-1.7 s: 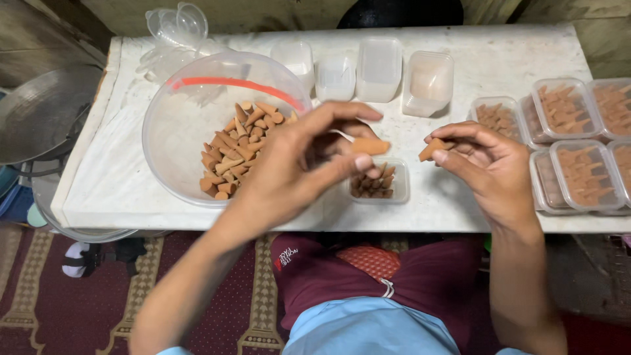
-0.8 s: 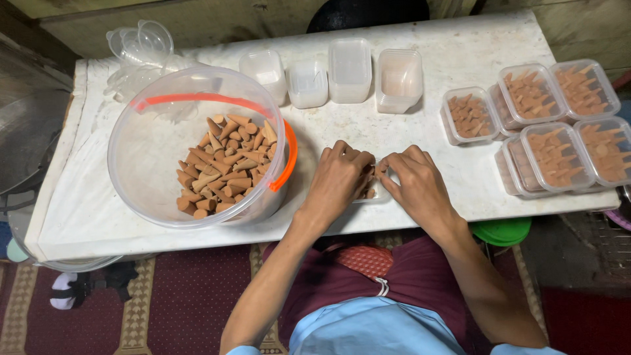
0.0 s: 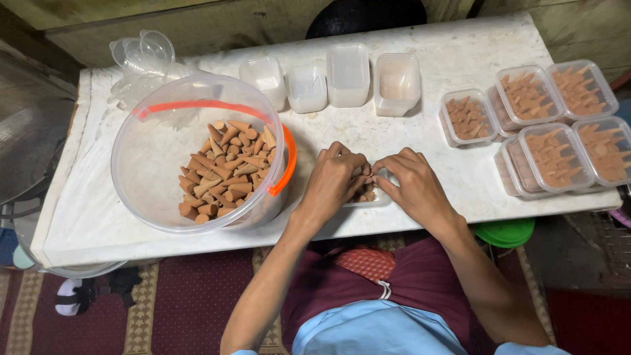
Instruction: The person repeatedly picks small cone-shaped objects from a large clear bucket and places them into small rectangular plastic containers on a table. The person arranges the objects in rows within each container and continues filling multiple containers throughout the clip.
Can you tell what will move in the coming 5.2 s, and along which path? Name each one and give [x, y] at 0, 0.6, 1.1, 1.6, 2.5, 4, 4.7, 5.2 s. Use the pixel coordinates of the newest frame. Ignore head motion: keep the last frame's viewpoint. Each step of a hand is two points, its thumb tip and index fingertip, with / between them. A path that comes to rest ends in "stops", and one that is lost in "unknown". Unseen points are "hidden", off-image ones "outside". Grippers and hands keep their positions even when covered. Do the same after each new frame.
left hand: [363, 180]/[362, 176] [372, 176]/[368, 166] [361, 179]/[354, 168] [353, 178]/[366, 168] [349, 176]/[352, 170] [347, 181]/[346, 177] [347, 180]/[347, 174] [349, 181]/[348, 179]

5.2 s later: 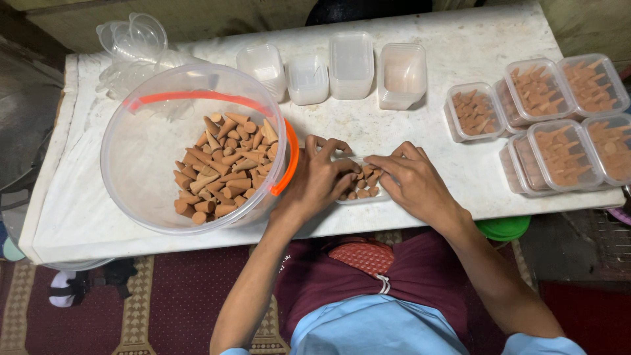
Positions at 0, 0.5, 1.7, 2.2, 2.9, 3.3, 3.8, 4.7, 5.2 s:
left hand: [350, 177]/[349, 175] [351, 174]/[349, 171] [338, 238]/[343, 214] [146, 143]/[172, 133] [170, 160]/[178, 148] [164, 154]/[173, 143] [163, 153]/[172, 144] [177, 169]/[181, 163] [196, 171]/[202, 161]
right hand: [384, 172]/[369, 163] [381, 172]/[368, 163] [361, 114]/[353, 108] [180, 126]/[185, 131] [241, 140]/[241, 133] [252, 135]/[257, 136] [236, 129]/[248, 133] [216, 142]/[245, 142] [256, 149]/[239, 137]

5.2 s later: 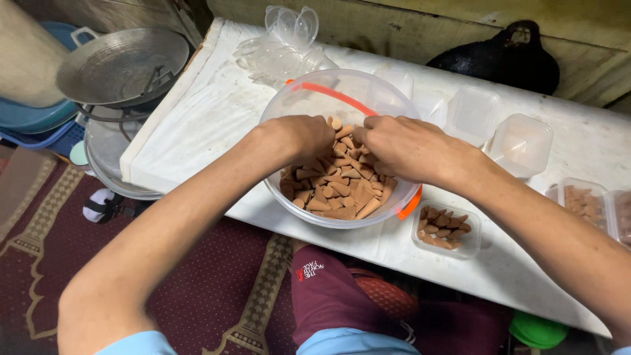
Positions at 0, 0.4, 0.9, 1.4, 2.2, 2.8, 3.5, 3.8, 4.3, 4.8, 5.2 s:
left hand: [308, 160]/[314, 153] [312, 138]/[307, 128] [312, 204]/[312, 180] [300, 178]/[297, 171] [312, 156]/[311, 147] [306, 207]/[319, 202] [297, 182]/[306, 180] [299, 175]/[301, 172] [292, 161]/[296, 155] [310, 173]/[316, 167] [338, 175]/[330, 180]
right hand: [388, 166]/[374, 149] [377, 168]/[371, 151] [375, 171]/[374, 155] [375, 172]/[375, 156] [377, 170]/[376, 155] [376, 169]/[378, 155] [375, 167]/[378, 154] [371, 152]/[372, 140] [368, 153]/[373, 145] [366, 151]/[374, 149] [371, 134]/[381, 126]

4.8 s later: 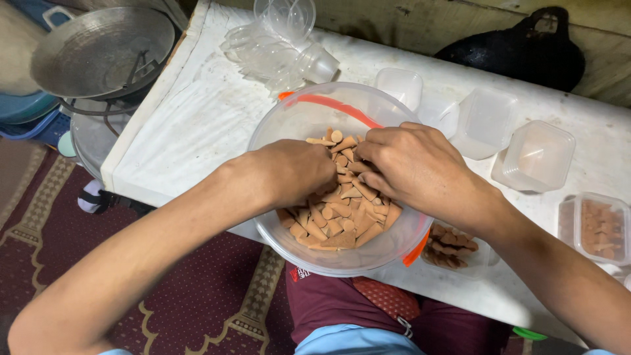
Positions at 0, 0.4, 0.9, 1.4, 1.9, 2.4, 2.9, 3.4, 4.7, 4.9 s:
large clear bucket with orange handle: [341, 177] [339, 180] [339, 181] [340, 178] [343, 179] [342, 181] [344, 185] [354, 201] [337, 189] [338, 185]
small brown incense cone: hidden [375, 153] [379, 155] [394, 135] [401, 130] [401, 131] [410, 126] [443, 154] hidden hidden
left hand: [304, 193]/[311, 184] [335, 193]/[327, 198] [327, 178]/[322, 183] [363, 197]/[396, 205] [359, 188]/[357, 195] [391, 181]/[368, 180] [388, 193]/[379, 168] [367, 178]/[358, 167] [316, 191]/[325, 173] [317, 190]/[324, 177]
right hand: [367, 173]/[376, 170] [372, 159]/[384, 149] [377, 161]/[389, 157] [391, 135]/[389, 131] [396, 134]/[395, 125] [390, 133]/[396, 128] [398, 126]/[408, 114] [421, 159]/[435, 138] [390, 200]/[392, 196] [376, 211]/[378, 199]

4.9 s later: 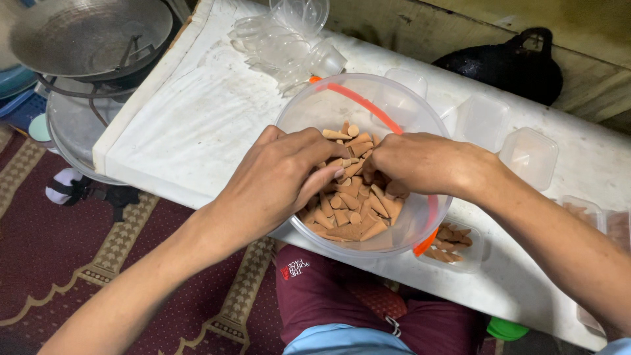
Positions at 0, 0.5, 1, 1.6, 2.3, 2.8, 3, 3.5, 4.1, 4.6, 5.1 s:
small brown incense cone: hidden hidden hidden hidden hidden hidden hidden hidden [474, 203] [531, 269] [481, 256]
small brown incense cone: hidden hidden hidden hidden hidden hidden hidden hidden [369, 187] [506, 271] [460, 249]
left hand: [342, 169]/[346, 158] [341, 171]/[343, 156] [341, 170]/[345, 155] [340, 170]/[344, 152] [341, 170]/[344, 154] [342, 170]/[344, 155] [343, 170]/[345, 155] [342, 170]/[346, 154] [375, 202]/[382, 171] [505, 278]/[511, 266] [460, 255]/[463, 246]
right hand: [386, 198]/[388, 188] [382, 168]/[373, 150] [400, 178]/[395, 195] [395, 177]/[398, 190] [389, 180]/[405, 181] [376, 221]/[395, 191] [366, 209]/[364, 195] [371, 208]/[373, 201] [471, 222]/[461, 205] [516, 268]/[529, 258] [481, 258]/[481, 246]

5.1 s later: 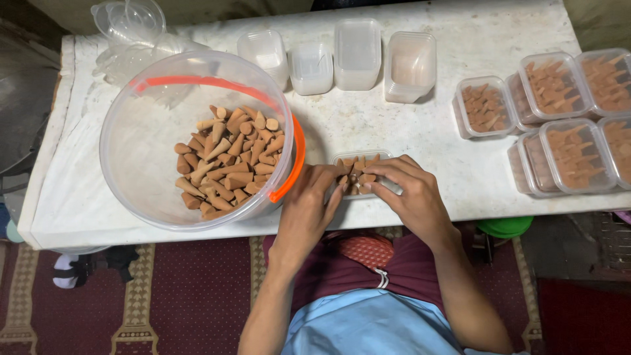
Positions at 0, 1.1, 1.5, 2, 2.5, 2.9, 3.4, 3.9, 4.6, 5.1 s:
right hand: [369, 180]/[363, 169] [365, 181]/[363, 171] [363, 175]/[359, 170] [361, 174]/[354, 170] [359, 174]/[352, 170] [370, 172]/[364, 164] [357, 178]/[353, 172] [359, 178]/[354, 173] [356, 179]/[351, 176] [361, 176]/[352, 172]

